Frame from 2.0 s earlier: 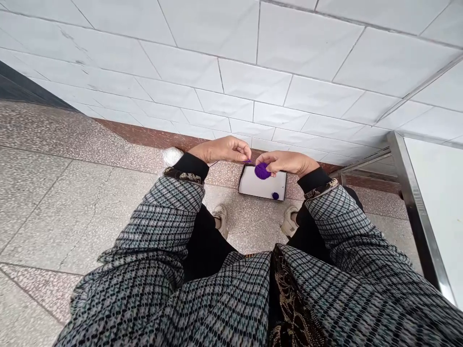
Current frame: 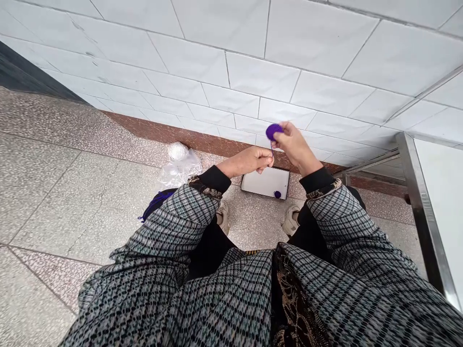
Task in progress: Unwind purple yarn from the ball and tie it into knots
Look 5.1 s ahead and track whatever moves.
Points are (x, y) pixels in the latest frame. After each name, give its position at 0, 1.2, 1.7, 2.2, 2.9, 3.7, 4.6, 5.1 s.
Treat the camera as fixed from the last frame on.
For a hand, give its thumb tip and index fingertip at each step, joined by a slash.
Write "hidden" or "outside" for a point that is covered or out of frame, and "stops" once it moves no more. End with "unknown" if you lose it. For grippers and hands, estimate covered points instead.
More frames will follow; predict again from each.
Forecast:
purple yarn ball: (274, 132) (310, 112) (301, 115) (279, 132) (282, 124) (260, 170) (261, 177) (281, 131)
loose purple yarn strand: (272, 154) hidden hidden (249, 157) (231, 170) (219, 180) (232, 191) (237, 190)
right hand: (268, 136)/(275, 129) (313, 112)/(304, 108) (298, 108)/(282, 105) (278, 130)/(268, 124) (280, 121)/(284, 123) (262, 176)/(252, 163) (264, 184)/(256, 173) (278, 129)/(284, 128)

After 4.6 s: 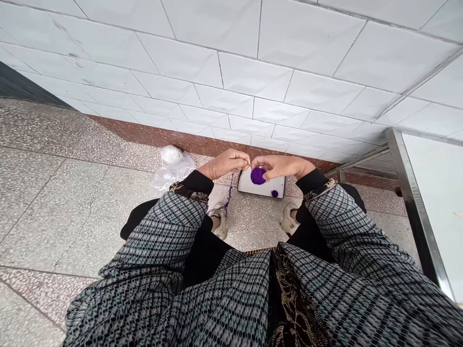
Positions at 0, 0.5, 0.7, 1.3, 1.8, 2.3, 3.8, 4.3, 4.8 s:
purple yarn ball: (258, 175) (277, 129) (283, 124) (264, 139) (270, 131) (280, 128) (362, 103) (365, 97) (349, 101)
loose purple yarn strand: (230, 191) (236, 190) (235, 190) (240, 189) (237, 185) (231, 179) hidden hidden (291, 148)
left hand: (249, 167)/(246, 171) (257, 175)/(254, 180) (250, 180)/(242, 184) (257, 152)/(257, 149) (258, 166)/(259, 171) (251, 158)/(245, 165) unknown
right hand: (262, 182)/(253, 172) (274, 127)/(280, 126) (281, 119)/(284, 123) (262, 140)/(262, 136) (263, 131)/(270, 128) (269, 132)/(267, 124) (371, 102)/(362, 103) (370, 108)/(373, 99) (361, 100)/(347, 99)

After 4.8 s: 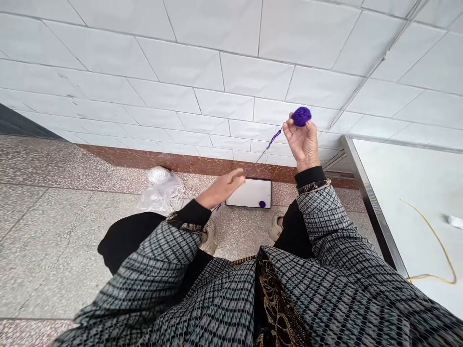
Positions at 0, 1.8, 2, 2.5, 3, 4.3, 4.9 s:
purple yarn ball: (301, 117) (252, 138) (251, 139) (289, 124) (254, 145) (239, 154) (246, 144)
loose purple yarn strand: (260, 157) (233, 169) (231, 169) (207, 164) (239, 182) hidden (209, 177)
left hand: (245, 178)/(243, 179) (205, 140)/(211, 140) (246, 148)/(247, 153) (205, 167)/(206, 169) (217, 160)/(220, 158) unknown
right hand: (306, 115)/(301, 115) (253, 138)/(253, 132) (249, 133)/(253, 138) (292, 117)/(292, 122) (252, 142)/(255, 140) (237, 157)/(236, 151) (243, 139)/(244, 138)

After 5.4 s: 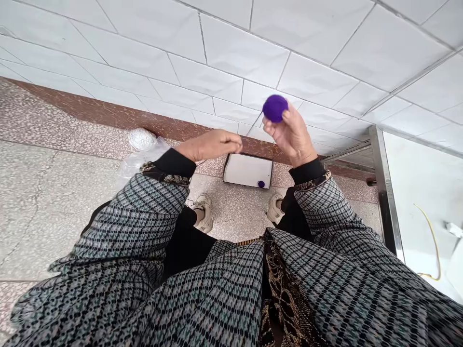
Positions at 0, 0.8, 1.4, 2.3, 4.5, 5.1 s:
purple yarn ball: (275, 108) (252, 164) (289, 137) (262, 118) (266, 126) (246, 153)
loose purple yarn strand: (250, 132) (212, 168) (205, 156) (208, 170) (238, 149) (212, 175)
left hand: (236, 147)/(232, 153) (240, 152)/(237, 157) (226, 138)/(223, 142) (240, 154)/(237, 160) unknown
right hand: (265, 120)/(265, 112) (256, 172)/(249, 160) (299, 136)/(271, 128) (258, 126)/(257, 116) (270, 127)/(262, 120) (249, 155)/(243, 146)

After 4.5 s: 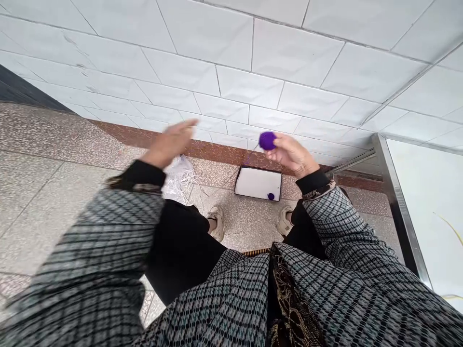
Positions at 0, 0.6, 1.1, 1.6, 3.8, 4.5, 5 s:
purple yarn ball: (268, 141) (253, 165) (260, 175) (283, 156) (265, 150) (259, 159) (261, 149)
loose purple yarn strand: (245, 161) (222, 183) (212, 180) (207, 180) (240, 182) (229, 184) (235, 182)
right hand: (270, 141)/(265, 136) (256, 167)/(251, 160) (265, 180)/(253, 173) (291, 156)/(277, 147) (265, 156)/(265, 145) (262, 164)/(256, 149) (256, 157)/(255, 146)

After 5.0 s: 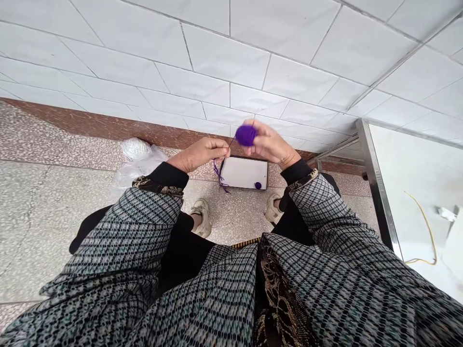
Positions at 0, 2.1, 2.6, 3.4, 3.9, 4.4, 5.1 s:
purple yarn ball: (246, 135) (327, 88) (261, 120) (248, 129) (255, 123) (242, 131) (241, 158)
loose purple yarn strand: (219, 173) hidden (234, 152) (234, 175) (225, 182) (237, 167) (218, 183)
right hand: (242, 145)/(240, 132) (331, 86)/(322, 83) (264, 120)/(252, 114) (246, 127)/(245, 126) (255, 121)/(259, 119) (243, 135)/(240, 128) (242, 159)/(236, 149)

